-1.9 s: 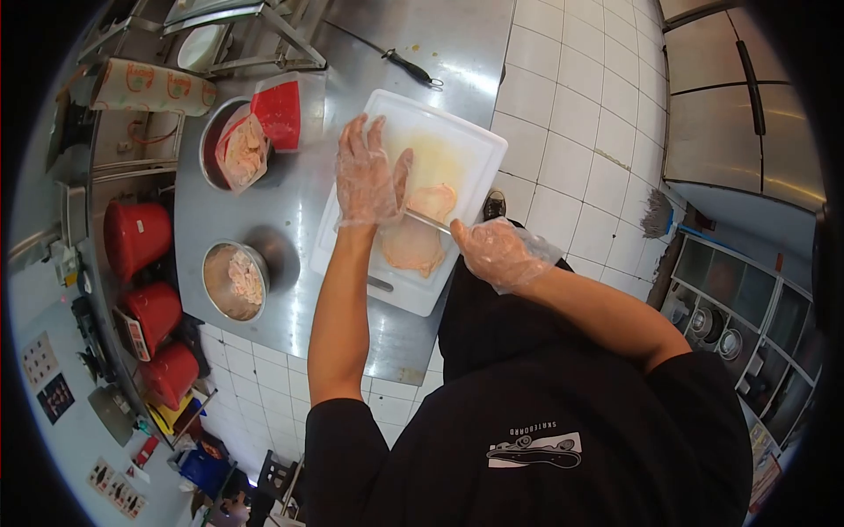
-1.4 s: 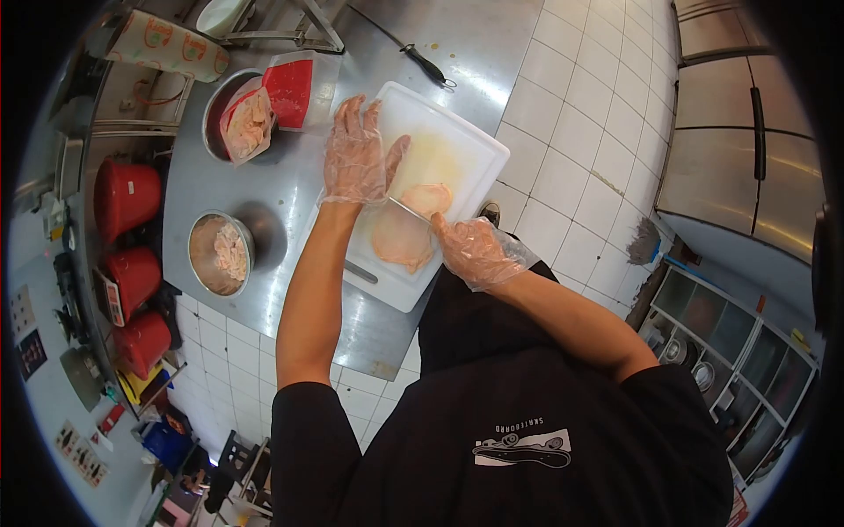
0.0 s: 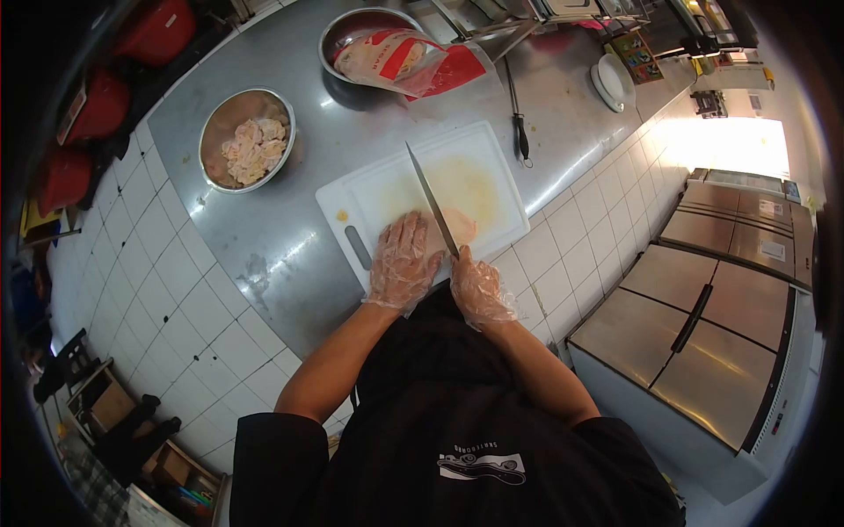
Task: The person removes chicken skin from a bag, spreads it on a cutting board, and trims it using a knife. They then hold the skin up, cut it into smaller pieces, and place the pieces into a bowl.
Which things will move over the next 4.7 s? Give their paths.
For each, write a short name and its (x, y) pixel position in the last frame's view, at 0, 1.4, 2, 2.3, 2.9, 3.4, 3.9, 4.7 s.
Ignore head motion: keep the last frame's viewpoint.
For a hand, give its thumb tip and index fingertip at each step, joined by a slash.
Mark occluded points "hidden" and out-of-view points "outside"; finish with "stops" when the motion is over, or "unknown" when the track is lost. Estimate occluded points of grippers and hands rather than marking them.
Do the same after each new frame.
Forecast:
white-handled chef's knife: (437, 211) (539, 305) (568, 221) (554, 199) (512, 195) (474, 151) stops
small piece of chicken skin: (458, 227) (465, 230) (470, 228) (468, 232) (263, 130) hidden hidden hidden
flat piece of chicken skin: (425, 237) (425, 237) (425, 237) (425, 237) (425, 237) (420, 243) (423, 246) (459, 260)
left hand: (438, 254)/(423, 219) (463, 240)/(458, 213) (481, 231)/(476, 222) (445, 218)/(443, 214) (331, 196)/(309, 184) (408, 247)/(395, 231) (408, 241)/(408, 235) (448, 265)/(447, 271)
right hand: (453, 264)/(461, 252) (538, 334)/(546, 346) (573, 248)/(578, 255) (565, 222)/(570, 226) (541, 227)/(540, 225) (510, 178)/(512, 160) (490, 188)/(488, 162) (470, 248)/(472, 248)

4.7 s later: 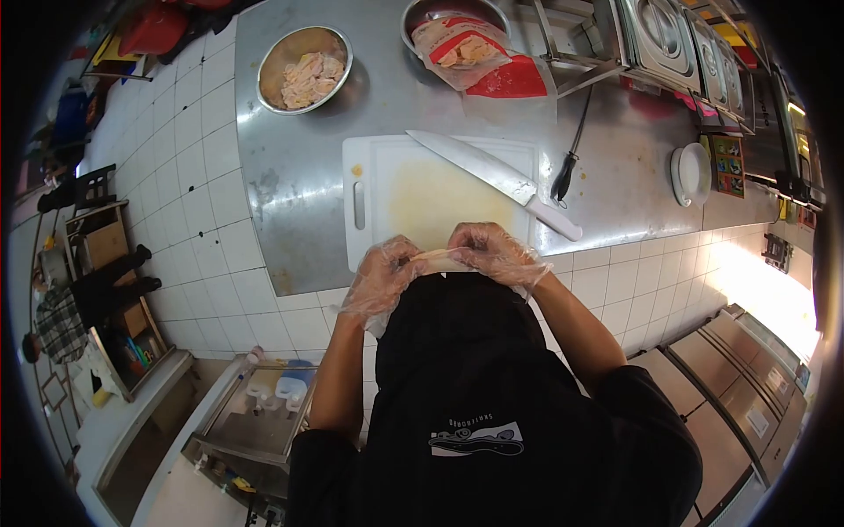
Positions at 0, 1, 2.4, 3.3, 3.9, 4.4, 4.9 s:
white-handled chef's knife: (491, 173) (491, 173) (528, 183) (519, 208) (471, 204) (457, 187) (457, 177)
flat piece of chicken skin: (438, 261) (447, 205) stops
left hand: (424, 259)/(422, 264) (408, 182)/(406, 176) (478, 254)/(457, 213) (479, 229)/(445, 188) (452, 280)/(438, 228) (429, 293)/(432, 239) (427, 293)/(430, 239)
right hand: (450, 255)/(454, 256) (487, 192)/(482, 174) (548, 217)/(541, 190) (532, 247)/(536, 231) (498, 245)/(506, 245) (498, 229)/(508, 225) (488, 223)/(498, 225)

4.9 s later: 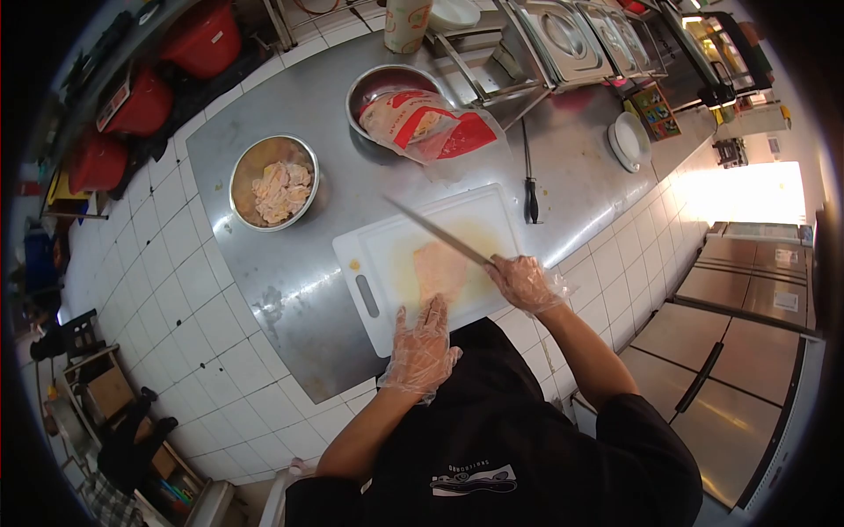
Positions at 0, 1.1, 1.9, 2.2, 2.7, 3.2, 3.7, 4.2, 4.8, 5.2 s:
white-handled chef's knife: (452, 241) (450, 254) (502, 309) (465, 382) (482, 151) (470, 374) (434, 262) (437, 267) stops
left hand: (458, 349)/(442, 302) (468, 326)/(424, 314) (315, 476)/(309, 386) (264, 492)/(270, 408) (202, 458)/(201, 404) (218, 420)/(232, 371) (210, 378)/(238, 321) (277, 315)/(291, 263) (419, 210)/(386, 188) (414, 210)/(379, 191)
right hand: (486, 268)/(493, 267) (500, 263)/(506, 259) (541, 332)/(550, 321) (499, 416)/(495, 393) (429, 293)/(416, 273) (462, 328)/(450, 327) (463, 305)/(467, 295) (483, 294)/(490, 288) (479, 292)/(470, 279) (480, 290)/(473, 276)

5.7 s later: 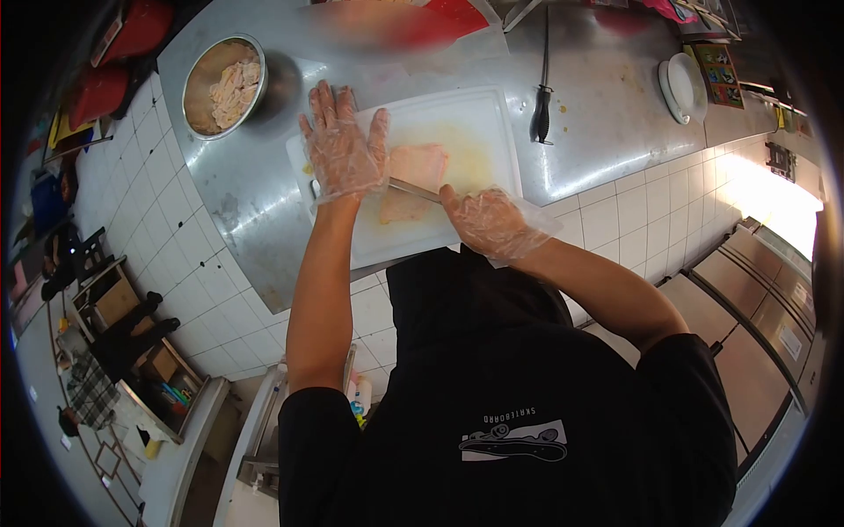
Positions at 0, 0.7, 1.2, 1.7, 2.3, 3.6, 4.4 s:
white-handled chef's knife: (410, 188) (418, 192) (408, 182) (414, 182) (425, 191) (421, 176) (456, 198)
left hand: (381, 112)/(341, 87) (392, 112)/(350, 85) (388, 101)/(348, 73) (392, 102)/(347, 75) (411, 112)/(370, 79) (434, 231)/(400, 210) (434, 230)/(399, 211)
right hand: (460, 217)/(458, 199) (466, 219)/(458, 198) (463, 217)/(452, 192) (466, 210)/(461, 192) (463, 217)/(471, 213) (456, 219)/(462, 209) (493, 243)/(500, 237)

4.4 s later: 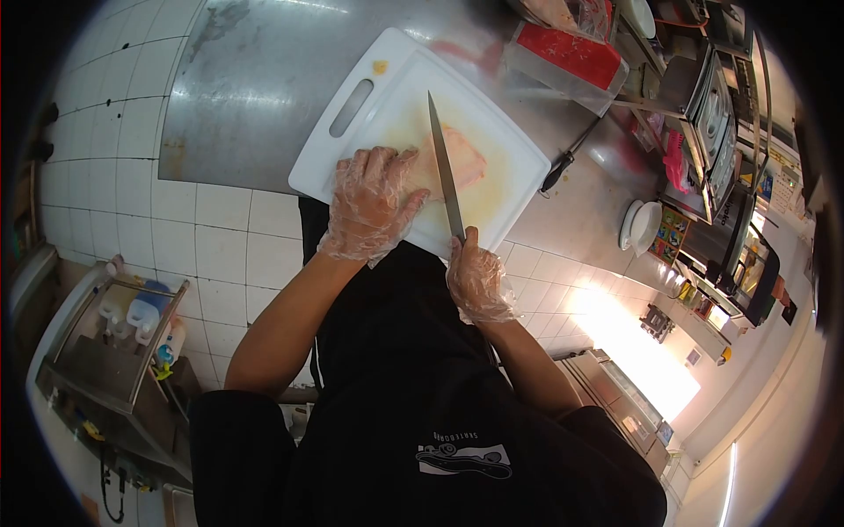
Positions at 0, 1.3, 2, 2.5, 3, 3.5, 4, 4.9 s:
white-handled chef's knife: (446, 182) (436, 129) (449, 202) (479, 288) (491, 273) (504, 264) (510, 230) (454, 191)
flat piece of chicken skin: (443, 163) (443, 163) (443, 163) (447, 167) (503, 189) (465, 171) (523, 149) outside
left hand: (425, 194)/(415, 150) (419, 196)/(418, 154) (421, 195)/(417, 159) (416, 186)/(413, 177) (486, 215)/(483, 200) (460, 159)/(467, 151) (553, 140)/(531, 127) outside
right hand: (453, 244)/(463, 242) (441, 188)/(456, 183) (463, 263)/(477, 248) (503, 332)/(502, 338) (512, 315)/(510, 323) (523, 310)/(517, 318) (531, 286)/(522, 285) (479, 248)/(503, 232)

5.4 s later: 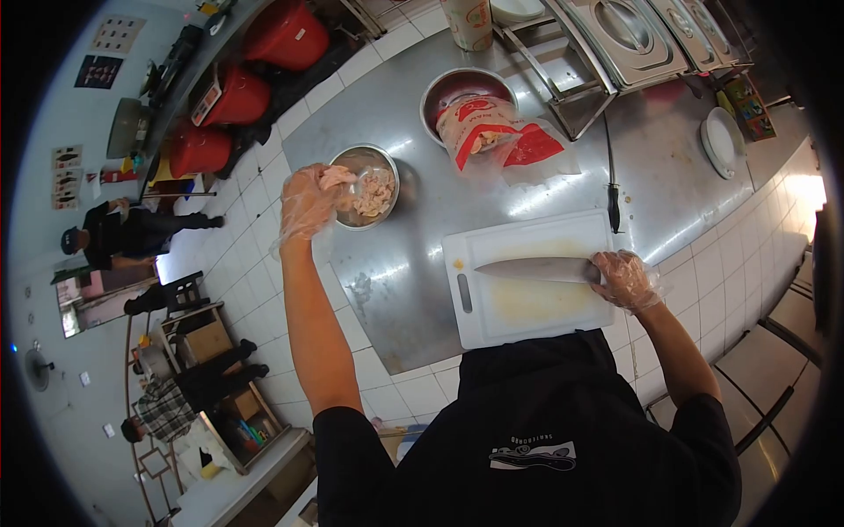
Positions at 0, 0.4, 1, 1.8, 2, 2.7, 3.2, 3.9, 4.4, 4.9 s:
white-handled chef's knife: (549, 270) (546, 267) (556, 251) stops
flat piece of chicken skin: (336, 178) (324, 185) (353, 184) (370, 191) stops
crumpled piece of chicken skin: hidden hidden hidden hidden hidden (579, 223) (559, 264) (550, 273) (533, 286) (509, 304)
left hand: (339, 181)/(334, 176) (334, 183)/(324, 184) (368, 190)/(356, 186) (487, 290)/(483, 265) (529, 284)/(527, 254) (530, 258)/(519, 227) (549, 265)/(539, 247) (550, 273)/(551, 278) (513, 281)/(506, 289) (487, 306)/(474, 308)
right hand: (595, 285)/(596, 260) (592, 277)/(591, 253) (544, 177)/(535, 163) (457, 148)/(467, 126) (506, 159)/(503, 147) (590, 194)/(577, 182) (586, 243)/(577, 232) (560, 288)/(555, 269) (542, 265)/(538, 264) (530, 274)/(521, 286)

